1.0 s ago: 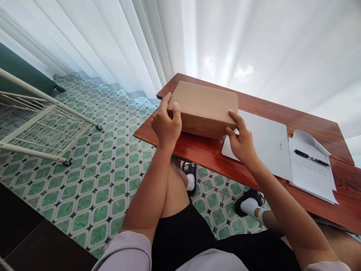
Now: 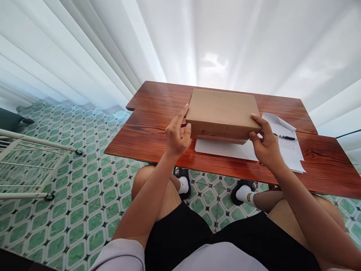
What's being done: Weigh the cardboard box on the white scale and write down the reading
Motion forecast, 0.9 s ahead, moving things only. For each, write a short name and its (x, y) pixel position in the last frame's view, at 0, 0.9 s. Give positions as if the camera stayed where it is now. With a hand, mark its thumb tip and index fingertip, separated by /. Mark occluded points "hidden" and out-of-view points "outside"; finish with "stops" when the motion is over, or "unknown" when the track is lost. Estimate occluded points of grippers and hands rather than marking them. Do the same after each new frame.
brown cardboard box: (223, 113) (241, 120)
left hand: (190, 124)/(189, 106) (210, 132)/(210, 116)
right hand: (251, 133)/(251, 116) (267, 139)/(268, 123)

